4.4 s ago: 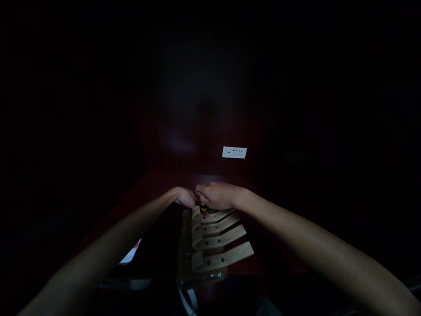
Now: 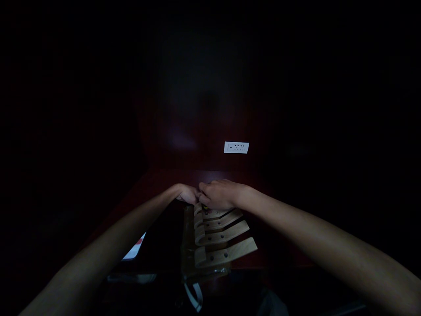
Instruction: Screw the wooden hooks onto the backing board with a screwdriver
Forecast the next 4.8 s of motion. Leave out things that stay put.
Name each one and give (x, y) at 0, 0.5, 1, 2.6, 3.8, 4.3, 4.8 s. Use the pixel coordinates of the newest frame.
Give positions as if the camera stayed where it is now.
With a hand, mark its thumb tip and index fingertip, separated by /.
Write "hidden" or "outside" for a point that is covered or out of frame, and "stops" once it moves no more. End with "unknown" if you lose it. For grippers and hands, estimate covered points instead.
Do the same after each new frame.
yellow and black screwdriver: (204, 202) (204, 202) (204, 201) (205, 195) (213, 200) (244, 187) (242, 190)
right hand: (198, 197)/(203, 194) (200, 198)/(202, 195) (201, 199)/(202, 194) (203, 203)/(208, 199) (208, 201)/(214, 200) (251, 190)/(246, 187) (246, 188)/(240, 186)

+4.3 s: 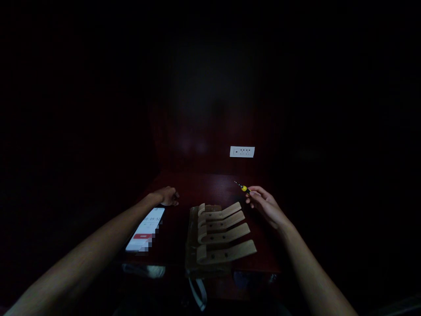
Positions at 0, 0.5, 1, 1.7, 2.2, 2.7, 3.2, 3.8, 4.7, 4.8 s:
yellow and black screwdriver: (245, 190) (245, 193) (241, 196) (242, 199) (243, 198) (244, 201) stops
left hand: (177, 205)/(179, 198) (199, 189)/(202, 189) (217, 197)/(219, 197) (222, 205)/(226, 206) (220, 208)/(223, 208) (222, 210)/(225, 211) (222, 210)/(224, 212) (224, 212)/(226, 214) (224, 214)/(227, 218) (224, 214)/(226, 219)
right hand: (252, 193)/(248, 190) (248, 191)/(243, 189) (235, 198)/(235, 202) (238, 202)/(236, 204) (238, 200)/(236, 201) (239, 204)/(237, 205) stops

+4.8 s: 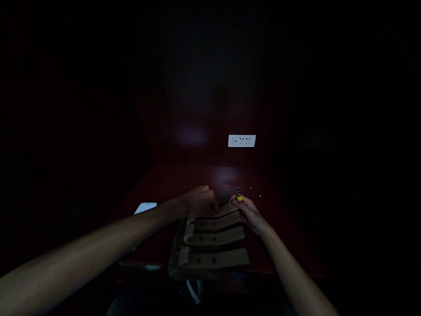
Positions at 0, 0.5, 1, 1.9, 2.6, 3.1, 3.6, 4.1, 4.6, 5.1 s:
left hand: (215, 212)/(218, 216) (216, 212)/(221, 217) (215, 211)/(217, 215) (215, 216)/(214, 213) (206, 216)/(211, 214) (213, 211)/(211, 214) (213, 215)/(214, 216) (209, 215)/(214, 215) stops

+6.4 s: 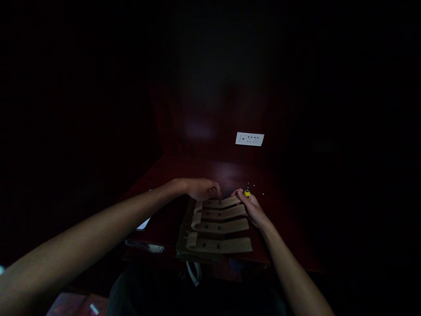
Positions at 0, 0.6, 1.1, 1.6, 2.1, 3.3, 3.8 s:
yellow and black screwdriver: (247, 193) (252, 190) (245, 183) (225, 176) (229, 186) (221, 188) (220, 190)
left hand: (219, 196)/(219, 201) (218, 188)/(222, 193) (215, 204)/(224, 203) (217, 205)/(222, 205) (218, 205)/(222, 205) (216, 206)/(221, 206) (216, 207)/(220, 207)
right hand: (239, 193)/(234, 197) (253, 182)/(246, 185) (241, 185)/(242, 183) (220, 175)/(225, 179) (224, 183)/(229, 186) (220, 194)/(222, 192) (219, 195)/(223, 193)

